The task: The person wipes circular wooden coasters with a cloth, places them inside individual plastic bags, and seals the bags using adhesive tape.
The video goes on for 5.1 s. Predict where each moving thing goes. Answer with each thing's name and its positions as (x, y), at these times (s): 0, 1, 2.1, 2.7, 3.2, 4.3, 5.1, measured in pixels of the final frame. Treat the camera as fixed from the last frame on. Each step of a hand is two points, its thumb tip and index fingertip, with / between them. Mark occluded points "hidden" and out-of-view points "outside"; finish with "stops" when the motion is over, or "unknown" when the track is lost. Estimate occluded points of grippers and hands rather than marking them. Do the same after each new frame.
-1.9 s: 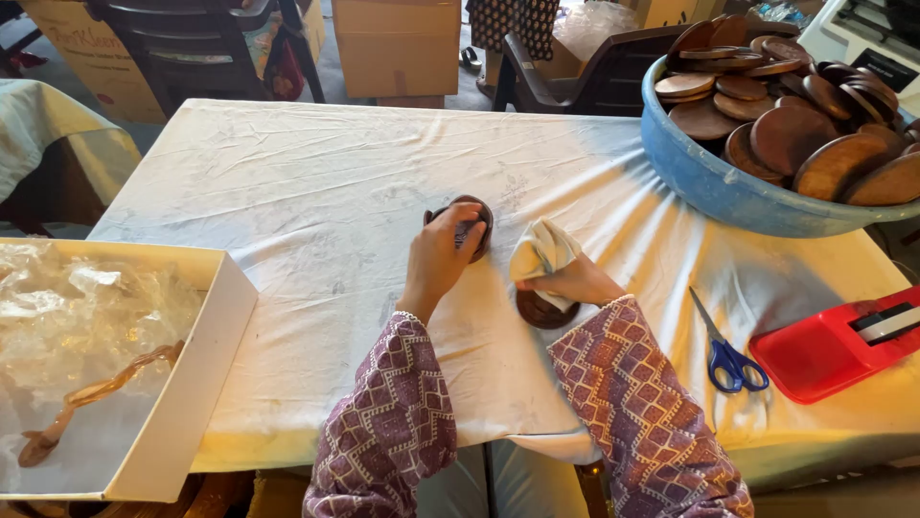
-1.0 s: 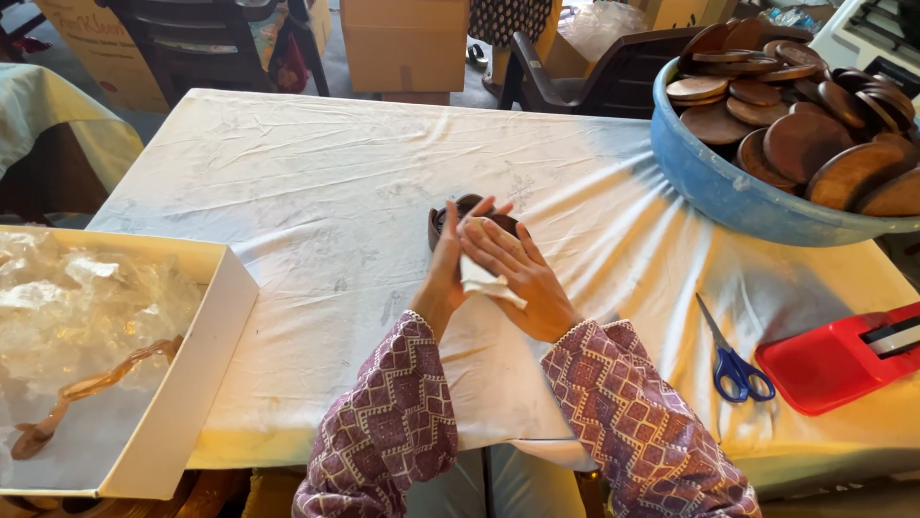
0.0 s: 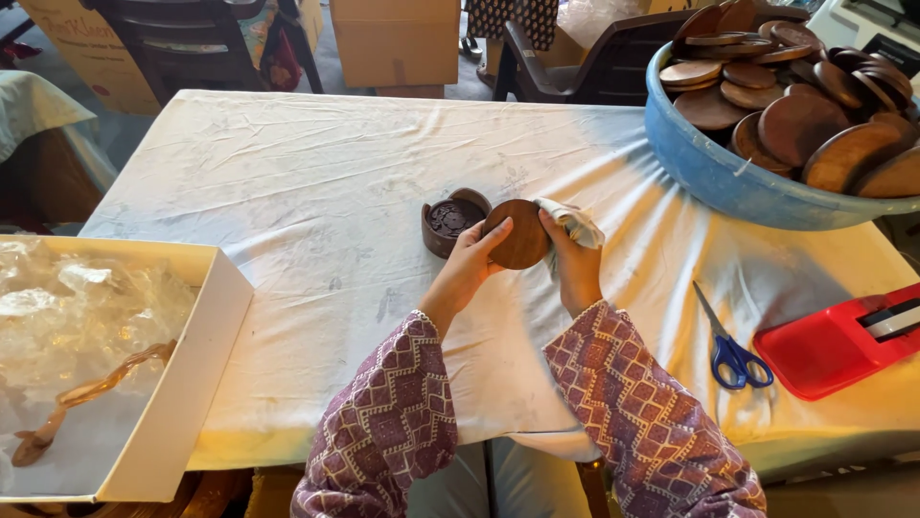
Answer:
carved round wooden coaster: (516, 235) (495, 211) (527, 223) (522, 224) (491, 206) (503, 203) (487, 196)
small cream wiping cloth: (574, 223) (497, 238) (557, 207) (579, 228) (502, 238) (502, 241) (504, 232)
left hand: (504, 222)/(518, 216) (454, 202)/(499, 197) (555, 273)/(537, 202) (516, 223)/(492, 185) (446, 198)/(486, 187) (432, 206)/(501, 203) (419, 196)/(486, 176)
right hand: (546, 214)/(547, 203) (482, 262)/(500, 197) (567, 206)/(527, 201) (559, 212)/(553, 204) (489, 266)/(474, 229) (485, 271)/(466, 225) (499, 250)/(494, 205)

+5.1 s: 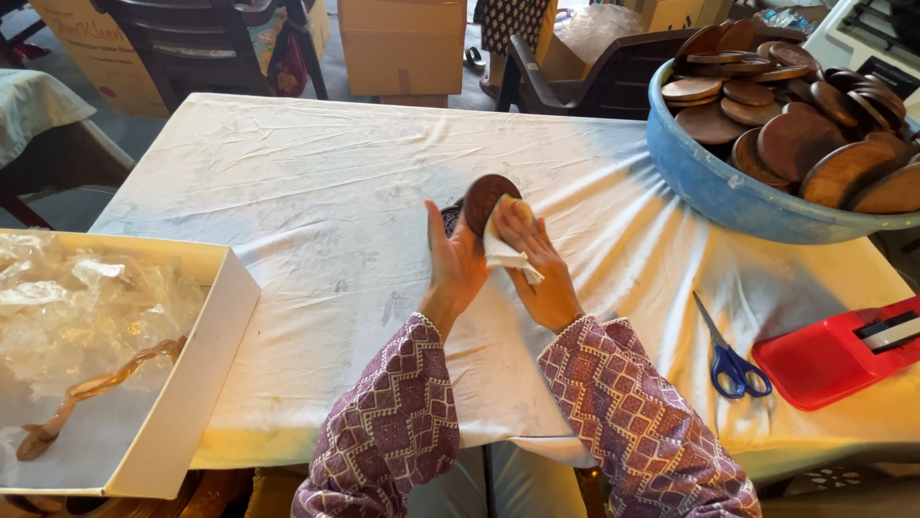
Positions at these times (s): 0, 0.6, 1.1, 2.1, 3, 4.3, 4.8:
carved round wooden coaster: (490, 204) (488, 204) (524, 217) hidden (506, 242) (487, 220) (513, 252)
small cream wiping cloth: (507, 239) (505, 240) (571, 223) (507, 240) (570, 235) (496, 249) (559, 230)
left hand: (425, 203)/(489, 185) (423, 206)/(484, 185) (538, 260)/(531, 209) (453, 206)/(506, 203) (491, 222)/(503, 203) (455, 214)/(482, 198) (487, 219)/(517, 205)
right hand: (502, 256)/(497, 212) (499, 255)/(490, 213) (554, 219)/(538, 211) (482, 270)/(485, 213) (532, 230)/(536, 216) (486, 275)/(469, 233) (556, 215)/(557, 208)

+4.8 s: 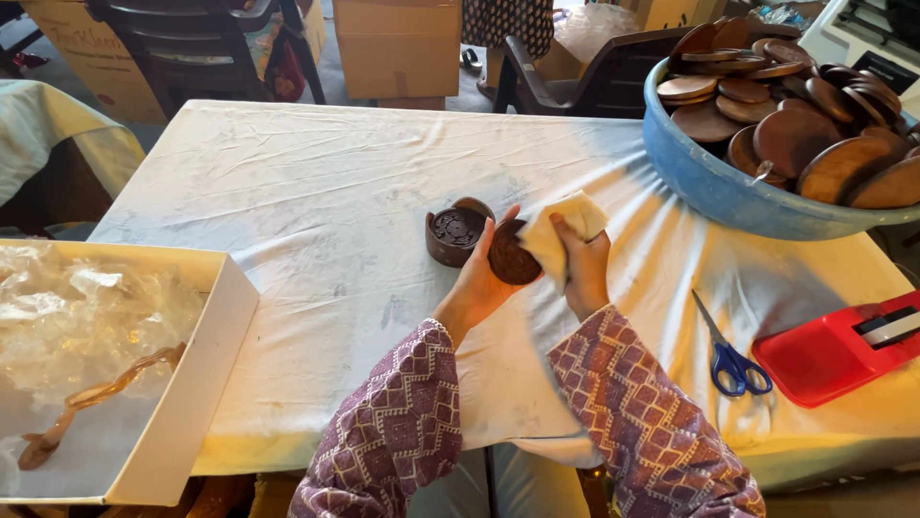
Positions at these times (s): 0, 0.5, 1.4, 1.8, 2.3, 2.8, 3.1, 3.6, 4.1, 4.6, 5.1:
carved round wooden coaster: (515, 253) (505, 245) (486, 227) (528, 253) (527, 240) (532, 254) (534, 226) (543, 250) (527, 250) (540, 245) (517, 215)
small cream wiping cloth: (561, 230) (498, 258) (498, 270) (555, 259) (544, 262) (547, 240) (503, 240) (553, 226) (554, 252) (572, 243) (491, 245)
left hand: (488, 221)/(518, 206) (480, 223)/(519, 221) (466, 211)/(483, 186) (560, 287)/(547, 223) (538, 260)/(516, 206) (506, 227)/(551, 229) (463, 215)/(523, 210) (565, 296)/(547, 227) (554, 299)/(544, 231) (520, 243)/(522, 226) (463, 214)/(498, 209)
right hand: (557, 216)/(558, 208) (500, 253)/(506, 207) (486, 270)/(492, 217) (550, 241)/(522, 217) (547, 221)/(530, 233) (539, 228)/(554, 194) (493, 257)/(509, 203) (572, 222)/(546, 209) (562, 220)/(529, 227) (574, 217)/(567, 211) (489, 259)/(485, 221)

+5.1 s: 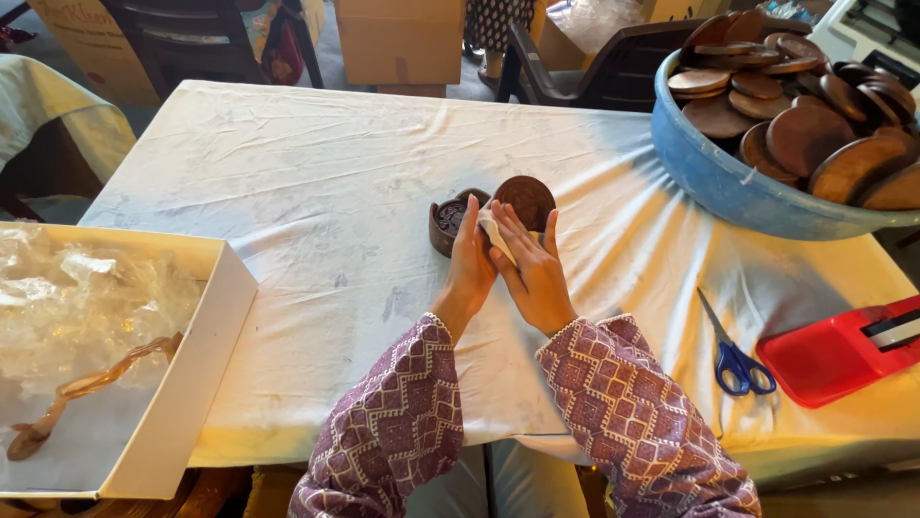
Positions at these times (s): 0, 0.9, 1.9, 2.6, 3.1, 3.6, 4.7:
carved round wooden coaster: (523, 204) (524, 229) (524, 231) (520, 229) (509, 221) (537, 234) (469, 219)
small cream wiping cloth: (496, 235) (551, 215) (544, 211) (538, 215) (519, 242) (555, 240) (547, 241)
left hand: (468, 202)/(503, 198) (500, 212)/(534, 210) (501, 215)/(532, 217) (501, 214)/(520, 204) (489, 210)/(500, 202) (546, 249)/(519, 200) (485, 245)/(444, 192)
right hand: (494, 248)/(491, 210) (556, 227)/(565, 200) (546, 231)/(540, 205) (543, 233)/(537, 204) (523, 255)/(517, 233) (547, 240)/(546, 226) (559, 235)/(552, 222)

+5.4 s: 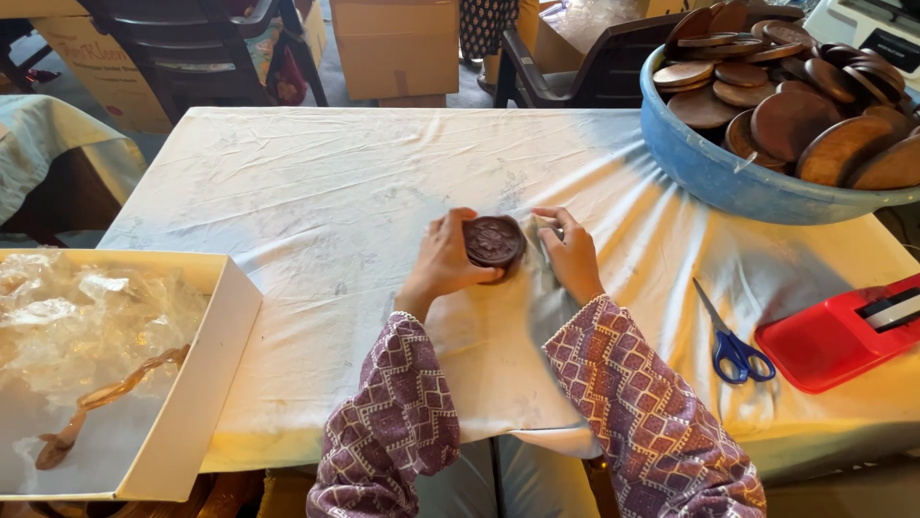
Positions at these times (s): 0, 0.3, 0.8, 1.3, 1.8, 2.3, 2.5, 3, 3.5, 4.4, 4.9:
carved round wooden coaster: (492, 239) (497, 242) (504, 248) (506, 248) (506, 246) (508, 248) (510, 247) (514, 245) (516, 247) (532, 246) (532, 246)
small cream wiping cloth: (539, 237) (541, 258) (548, 262) (607, 220) (695, 239) stops
round wooden coaster holder with coasters: (492, 248) (495, 252) (506, 256) (506, 258) (506, 256) (508, 257) (510, 257) (514, 255) (516, 256) (525, 257) (525, 257)
left hand: (495, 275)/(469, 214) (488, 294)/(478, 213) (516, 287)/(489, 204) (508, 242)/(475, 193) (482, 232)/(476, 243) (484, 238)/(474, 237) (489, 241)/(474, 237) (488, 230)/(480, 232) (530, 289)/(502, 204) (513, 288)/(537, 192) (517, 289)/(527, 211)
right hand: (544, 228)/(535, 212) (523, 240)/(529, 244) (532, 229)/(540, 237) (597, 207)/(614, 199) (536, 234)/(542, 233) (529, 234)/(534, 238) (529, 239)/(532, 235) (541, 230)/(540, 230) (628, 218)/(662, 202) (609, 200)/(624, 179) (611, 197)/(621, 177)

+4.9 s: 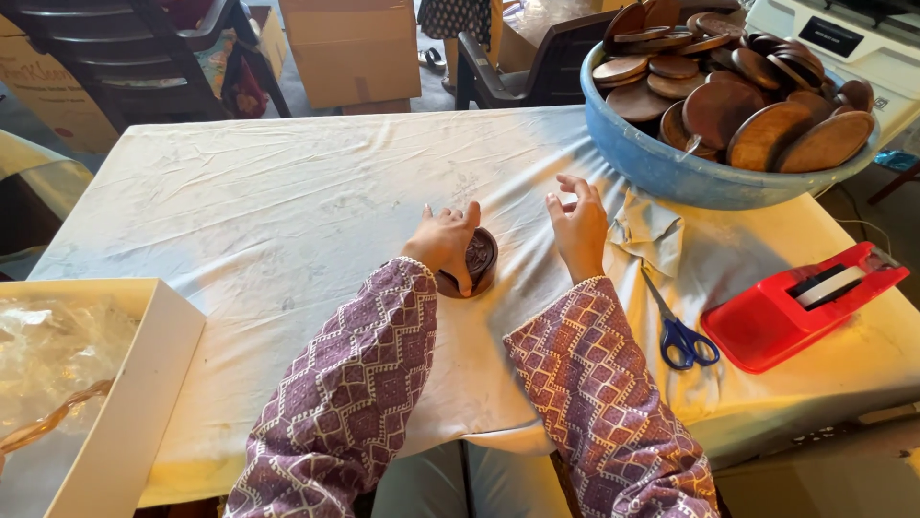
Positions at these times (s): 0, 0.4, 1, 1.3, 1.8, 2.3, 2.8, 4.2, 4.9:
left hand: (466, 294)/(472, 215) (463, 237)/(423, 208) (442, 237)/(436, 238) (445, 232)/(439, 240) (430, 204)/(431, 205) (413, 200)/(413, 205) (398, 193)/(402, 194) (915, 412)/outside outside
right hand: (550, 196)/(559, 177) (518, 221)/(517, 209) (502, 235)/(493, 224) (502, 232)/(495, 223) (513, 211)/(510, 207) (516, 214)/(511, 207) (633, 276)/(638, 261) outside outside

